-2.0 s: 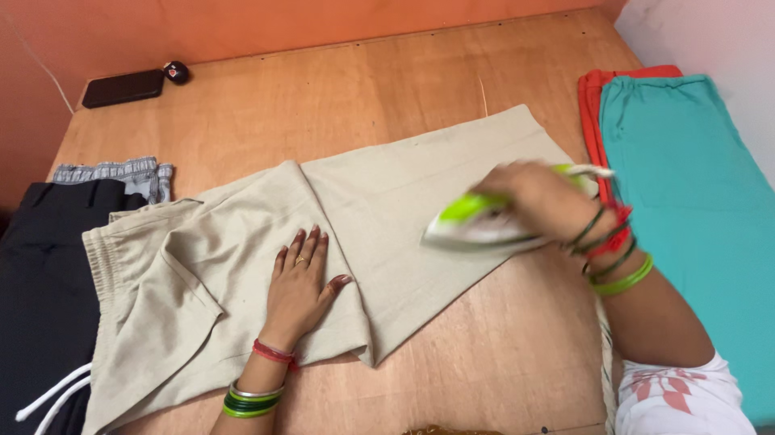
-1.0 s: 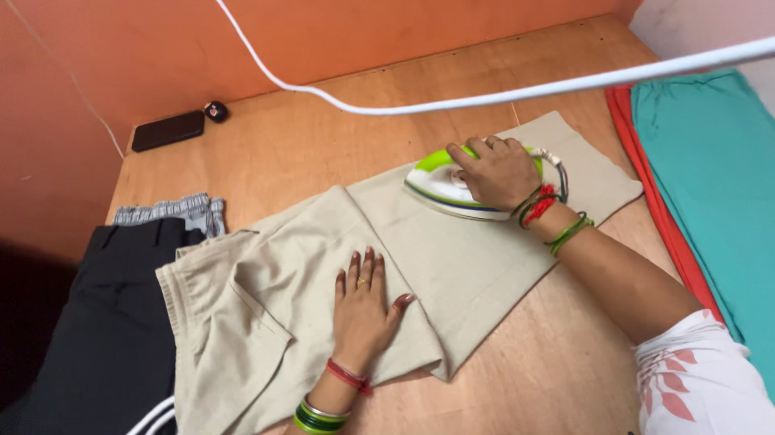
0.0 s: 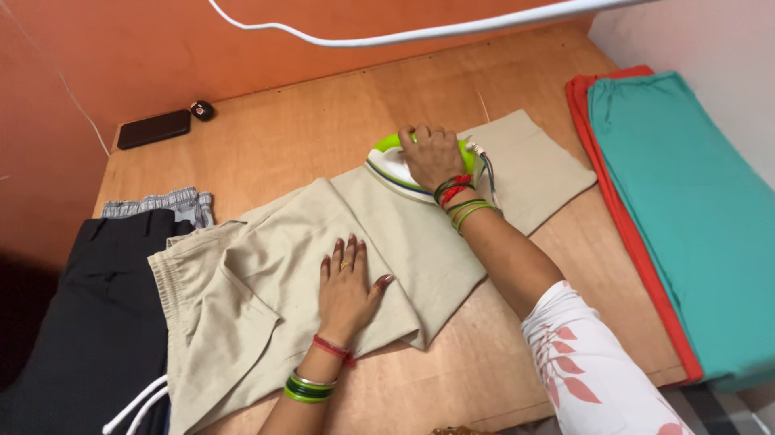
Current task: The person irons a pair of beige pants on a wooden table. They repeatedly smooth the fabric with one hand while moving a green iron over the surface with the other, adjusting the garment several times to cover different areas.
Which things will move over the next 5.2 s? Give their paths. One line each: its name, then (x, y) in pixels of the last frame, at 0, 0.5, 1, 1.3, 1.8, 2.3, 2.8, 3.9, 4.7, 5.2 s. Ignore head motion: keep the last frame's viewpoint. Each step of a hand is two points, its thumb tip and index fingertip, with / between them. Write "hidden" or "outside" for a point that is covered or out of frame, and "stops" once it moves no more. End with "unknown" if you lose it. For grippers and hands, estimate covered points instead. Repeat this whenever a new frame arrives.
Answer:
green and white iron: (418, 167) (429, 182) (411, 187) (400, 186) (517, 148) (406, 187) (471, 268) (456, 379) stops
beige pants: (369, 256) (369, 256) (369, 256) (369, 256) (369, 256) (369, 256) (369, 256) (372, 262) (383, 245) (382, 246)
left hand: (390, 274)/(357, 241) (394, 283)/(362, 248) (391, 279)/(359, 245) (391, 282)/(358, 248) (391, 281)/(359, 248) (389, 283)/(357, 250) (369, 281)/(359, 248) (247, 347)/(250, 337) (310, 298)/(295, 269) (288, 315)/(269, 288)
right hand: (402, 152)/(410, 132) (403, 173)/(414, 149) (388, 188)/(402, 161) (374, 185)/(390, 164) (488, 129)/(516, 118) (380, 180)/(403, 162) (441, 272)/(459, 246) (461, 282)/(445, 262) (563, 161)/(548, 141) (550, 153)/(523, 121)

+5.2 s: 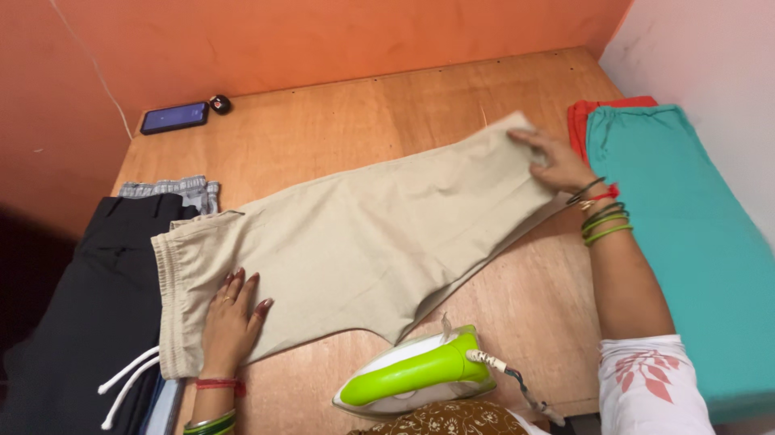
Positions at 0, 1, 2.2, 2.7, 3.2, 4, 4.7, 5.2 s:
green and white iron: (418, 373) (418, 373) (449, 376) (425, 263) (373, 194) (316, 223) (412, 255) (463, 204)
beige pants: (363, 242) (366, 241) (369, 250) (359, 245) (364, 260) (359, 244) stops
left hand: (268, 300)/(253, 273) (372, 339)/(374, 319) (389, 341)/(403, 328) (391, 354)/(390, 338) (393, 361)/(392, 353) (260, 278)/(234, 250) (263, 284)/(238, 257) (324, 272)/(317, 246)
right hand: (537, 167)/(513, 134) (543, 188)/(553, 150) (450, 359)/(425, 350) (420, 238)/(411, 231) (365, 179)/(367, 165) (311, 202)/(307, 195) (412, 237)/(403, 227) (459, 190)/(461, 170)

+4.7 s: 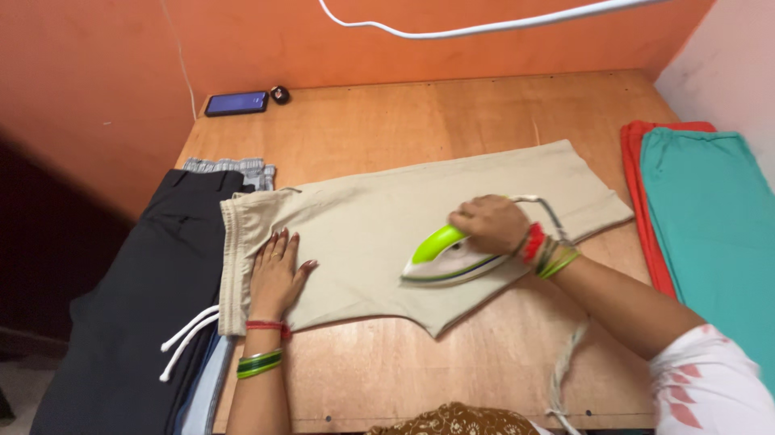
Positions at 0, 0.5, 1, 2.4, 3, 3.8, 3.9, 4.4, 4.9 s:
green and white iron: (460, 251) (514, 208) (492, 163) (584, 206) (548, 351) stops
beige pants: (409, 239) (409, 239) (409, 239) (409, 239) (409, 239) (414, 238) (415, 241) (472, 262) (420, 212)
left hand: (314, 263)/(294, 235) (372, 259)/(367, 233) (447, 281)/(430, 239) (451, 285)/(433, 243) (419, 320)/(416, 275) (290, 326)/(287, 314) (280, 327)/(282, 312) (240, 325)/(248, 316) (326, 301)/(311, 271)
right hand: (464, 233)/(457, 221) (513, 193)/(518, 174) (498, 140)/(505, 134) (601, 186)/(610, 176) (576, 348)/(570, 303) (576, 247)/(568, 214) (584, 247)/(576, 213) (732, 109)/(693, 93) (511, 213)/(510, 183)

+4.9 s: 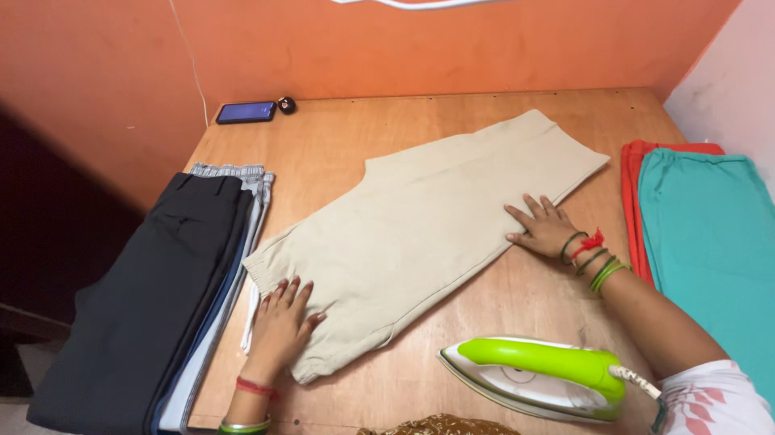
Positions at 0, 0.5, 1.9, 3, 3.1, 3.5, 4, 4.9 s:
green and white iron: (536, 376) (536, 376) (368, 227) (412, 232) (409, 210) (384, 248) (436, 241) (463, 281)
left hand: (319, 312)/(307, 281) (326, 320)/(313, 283) (335, 376)/(330, 349) (307, 301)/(296, 270) (304, 300)/(292, 269) (304, 299)/(289, 270) (300, 306)/(287, 275) (314, 323)/(297, 287)
right hand: (512, 236)/(512, 206) (512, 245)/(508, 213) (360, 219)/(358, 206) (399, 214)/(405, 204) (397, 198)/(404, 186) (380, 230)/(379, 224) (422, 226)/(433, 207) (461, 253)/(451, 248)

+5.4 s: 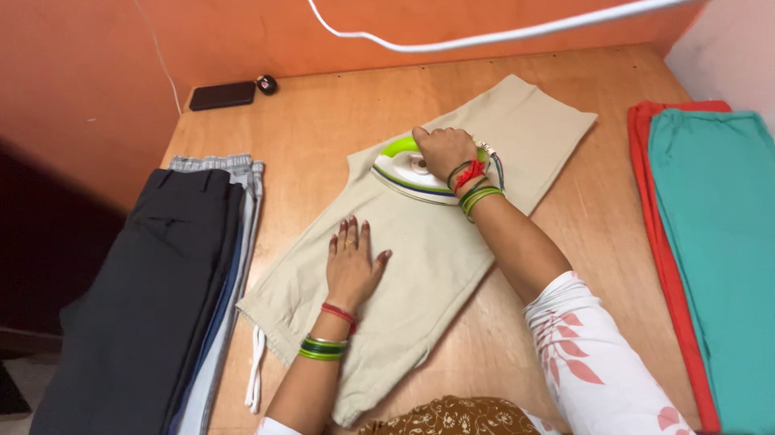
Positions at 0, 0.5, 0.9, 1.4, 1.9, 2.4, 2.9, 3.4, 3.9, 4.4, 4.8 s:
green and white iron: (424, 169) (432, 158) (500, 159) (530, 210) (495, 146) (498, 157) (538, 150) (548, 130) (569, 168) (573, 132) (576, 139)
beige pants: (412, 236) (412, 236) (412, 236) (413, 271) (410, 260) stops
left hand: (388, 251)/(362, 222) (386, 253)/(363, 222) (379, 273)/(357, 241) (385, 270)/(364, 250) (394, 232)/(370, 202) (404, 238)/(369, 199) (394, 227)/(364, 195) (392, 225)/(363, 195) stops
right hand: (422, 149)/(427, 141) (434, 127)/(436, 124) (498, 134)/(506, 126) (536, 184)/(534, 178) (500, 123)/(506, 115) (499, 132)/(510, 129) (543, 121)/(560, 109) (552, 96)/(566, 85) (586, 139)/(598, 137) (578, 97)/(584, 92) (592, 103)/(601, 106)

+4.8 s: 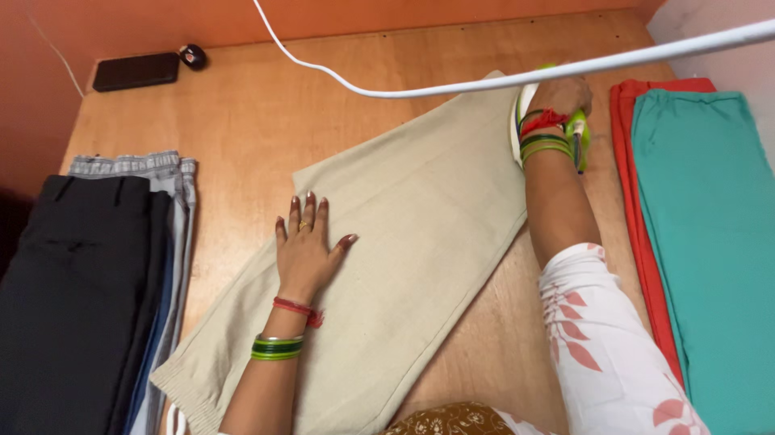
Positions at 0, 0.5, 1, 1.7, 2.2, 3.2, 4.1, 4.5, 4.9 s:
green and white iron: (545, 121) (577, 155) (564, 195) (391, 353) (460, 220) (324, 342) (386, 356) (391, 194) (428, 315)
left hand: (353, 235)/(321, 198) (339, 239)/(321, 205) (333, 395)/(322, 344) (281, 421)/(253, 387) outside/(243, 404) outside/(213, 416) outside/(185, 401) (247, 429)/(217, 401) (350, 424)/(311, 369)
right hand: (563, 82)/(571, 85) (591, 117)/(601, 112) (572, 180)/(584, 158) (382, 335)/(379, 326) (462, 186)/(462, 181) (316, 329)/(302, 317) (374, 328)/(379, 326) (391, 159)/(391, 153) (430, 290)/(429, 289)

